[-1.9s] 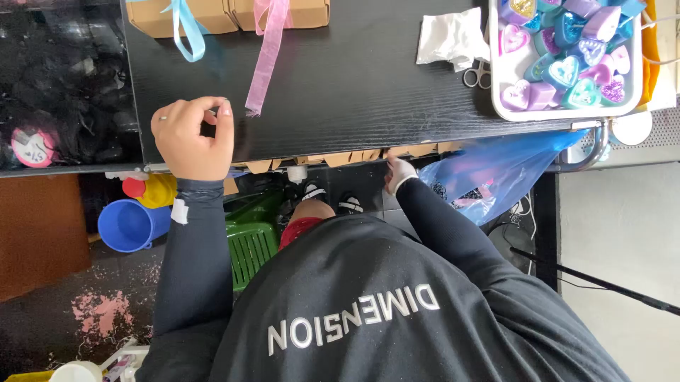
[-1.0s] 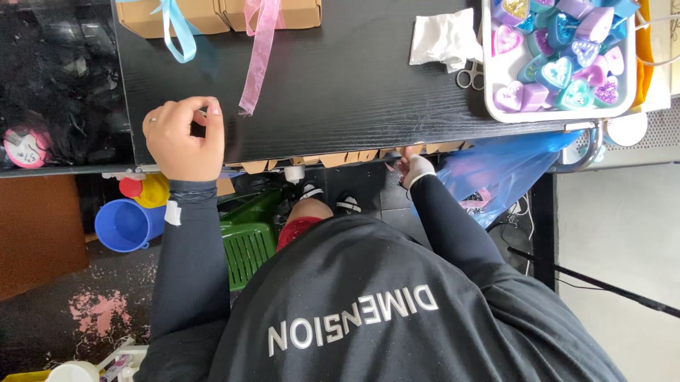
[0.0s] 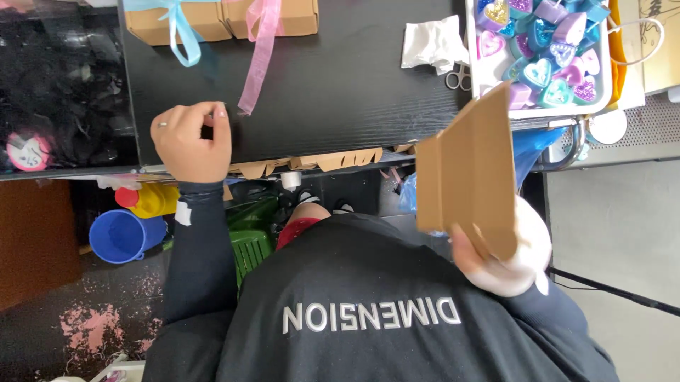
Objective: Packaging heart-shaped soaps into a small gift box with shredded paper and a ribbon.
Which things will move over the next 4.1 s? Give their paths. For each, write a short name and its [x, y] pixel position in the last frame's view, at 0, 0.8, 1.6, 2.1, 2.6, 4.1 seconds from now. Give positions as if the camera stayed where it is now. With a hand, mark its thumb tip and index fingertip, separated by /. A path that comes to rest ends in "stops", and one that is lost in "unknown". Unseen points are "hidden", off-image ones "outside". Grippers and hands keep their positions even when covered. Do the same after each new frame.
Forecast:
small kraft cardboard box with hinged lid: [470, 175] [350, 74] [361, 86] stops
clump of black and white shredded paper: hidden hidden hidden [451, 217] [451, 217] [430, 179]
blue plastic bag: [528, 154] [528, 154] [528, 154] [510, 204] [492, 193] [477, 164]
left hand: [221, 108]/[220, 111] [307, 85]/[261, 24] [324, 10]/outside [457, 252]/[467, 245] [434, 207]/[434, 203] [429, 190]/[436, 173]
right hand: [463, 223]/[455, 213] [320, 151]/[332, 119] [399, 198]/[421, 162] [452, 238]/[454, 226] [434, 240]/[435, 226] [441, 197]/[439, 185]

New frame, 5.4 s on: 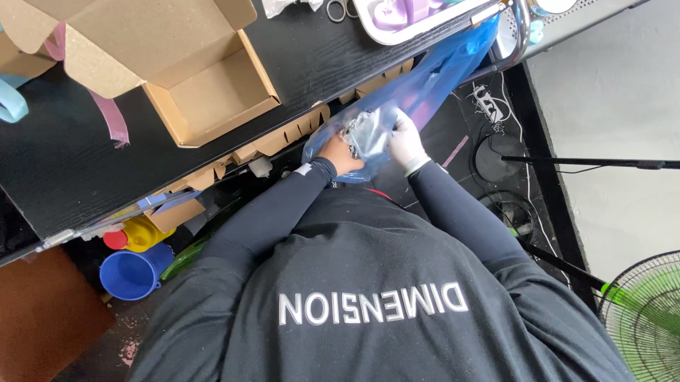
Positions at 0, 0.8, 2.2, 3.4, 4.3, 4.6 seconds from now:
clump of black and white shredded paper: [367, 134] [379, 128] [368, 137] [376, 127] [385, 139] [385, 123]
left hand: [365, 163]/[360, 133] [372, 150]/[360, 134] [356, 157]/[348, 140] [379, 154]/[366, 111] [362, 153]/[367, 147] [366, 151]/[358, 140]
right hand: [378, 135]/[373, 117] [401, 108]/[391, 108] [399, 143]/[396, 136] [393, 106]/[400, 98] [402, 152]/[412, 131] [401, 143]/[408, 121]

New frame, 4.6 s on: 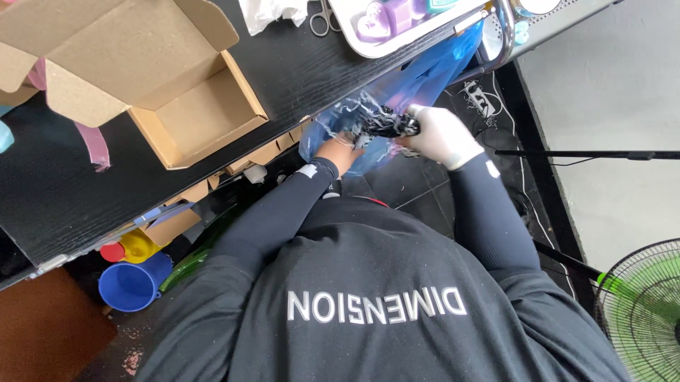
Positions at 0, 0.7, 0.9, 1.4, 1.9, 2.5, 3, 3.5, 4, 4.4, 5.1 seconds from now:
clump of black and white shredded paper: [380, 122] [384, 135] [408, 127] [413, 151] [405, 148] [406, 148] [408, 145] [403, 159] [402, 164] [355, 192] [204, 194]
blue plastic bag: [393, 98] [396, 99] [398, 97] [403, 105] [407, 100] [420, 99] [427, 92] [402, 103] stops
loose white paper strand: hidden hidden hidden [351, 211] hidden hidden [352, 185] [314, 214] outside stops
left hand: [362, 150]/[354, 140] [346, 141]/[353, 137] [335, 151]/[337, 148] [351, 153]/[350, 152] [350, 149]/[349, 146] [367, 137]/[363, 139] [351, 128]/[359, 122] [368, 170]/[382, 174] [299, 238]/[363, 207] [300, 209]/[315, 128] [214, 197]/[215, 130]
right hand: [398, 144]/[404, 120] [395, 147]/[394, 135] [422, 136]/[422, 121] [424, 164]/[435, 150] [417, 154]/[423, 139] [417, 145]/[423, 131] [417, 140]/[422, 127] [410, 148]/[408, 129] [407, 158]/[399, 136] [364, 180]/[365, 160] [234, 210]/[196, 175]

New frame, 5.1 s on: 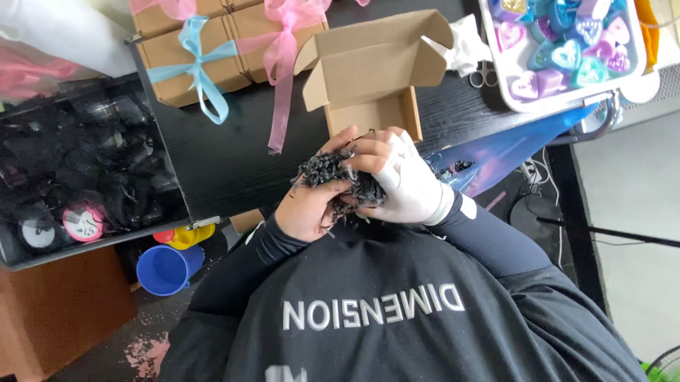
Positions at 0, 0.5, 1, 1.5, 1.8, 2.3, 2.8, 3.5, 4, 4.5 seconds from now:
clump of black and white shredded paper: [340, 180] [321, 188] [348, 162] [288, 137] [285, 138] [328, 150] [331, 140] [366, 137] [349, 133] [359, 131]
loose white paper strand: [285, 375] [285, 375] [285, 375] [285, 375] [341, 354] [356, 166] hidden hidden hidden hidden
left hand: [350, 184]/[358, 135] [333, 197]/[334, 186] [317, 136]/[350, 131] [312, 134]/[286, 104] [307, 136]/[284, 106] [349, 165]/[343, 121] [331, 113]/[339, 111] [303, 101]/[342, 44] [331, 98]/[385, 75] [329, 120]/[364, 91]
right hand: [351, 200]/[352, 163] [378, 234]/[343, 173] [357, 163]/[341, 157] [391, 270]/[358, 266] [352, 337]/[342, 324] [355, 160]/[362, 146] [381, 185]/[404, 126] [362, 190]/[335, 169] [355, 159]/[332, 122] [354, 148]/[338, 120]

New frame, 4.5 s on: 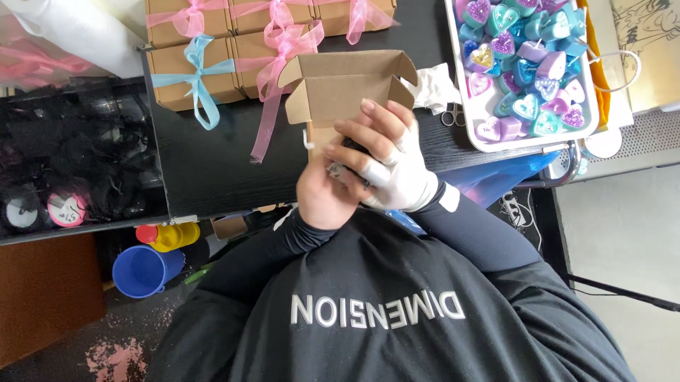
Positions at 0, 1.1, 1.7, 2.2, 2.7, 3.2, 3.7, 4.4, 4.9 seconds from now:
small kraft cardboard box with hinged lid: [346, 108] [346, 108] [346, 108] [346, 108] [346, 108] [359, 117] [360, 119] [360, 115] [356, 112]
clump of black and white shredded paper: [348, 161] hidden [341, 155] [363, 134] [354, 144] [359, 141] [358, 144] [360, 144] [354, 138]
left hand: [323, 147]/[357, 125] [373, 176]/[390, 134] [346, 146]/[384, 117] [370, 150]/[351, 107] [357, 181]/[342, 149] [355, 175]/[353, 159] [355, 191]/[341, 171] [359, 186]/[343, 160] [353, 183]/[343, 161]
right hand: [343, 176]/[330, 151] [338, 192]/[319, 165] [328, 198]/[314, 149] [372, 180]/[372, 166] [376, 193]/[392, 170] [369, 184]/[365, 154] [374, 183]/[369, 158] [370, 181]/[379, 157] [374, 171]/[367, 151]

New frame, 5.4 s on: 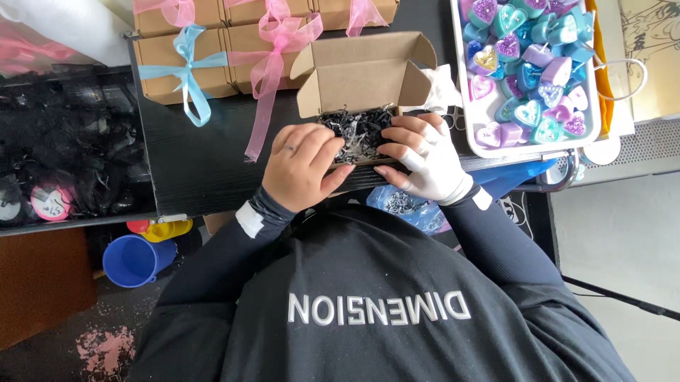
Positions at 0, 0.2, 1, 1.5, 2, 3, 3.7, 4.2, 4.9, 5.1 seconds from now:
small kraft cardboard box with hinged lid: [361, 104] [361, 108] [363, 104] [362, 109] [360, 105] [365, 106] [348, 85] stops
clump of black and white shredded paper: [358, 133] [357, 136] [359, 129] [359, 125] [363, 126] [362, 132] [347, 112] stops
translucent blue heart-shaped soap: [508, 110] [508, 110] [508, 110] [508, 110] [508, 110] [508, 110] [508, 110] [525, 122] [411, 154] [404, 153]
left hand: [353, 166]/[342, 146] [362, 168]/[340, 143] [352, 172]/[346, 155] [350, 161]/[347, 139] [354, 172]/[358, 137] [354, 173]/[345, 145] [362, 145]/[359, 135] [362, 146]/[352, 119] [355, 146]/[345, 120] [354, 144]/[343, 120]
right hand: [379, 170]/[382, 147] [375, 166]/[387, 141] [370, 166]/[372, 154] [349, 170]/[350, 158] [354, 177]/[363, 154] [366, 175]/[378, 152] [515, 135]/[531, 126] [512, 128]/[555, 128] [397, 163]/[428, 154] [388, 164]/[429, 150]

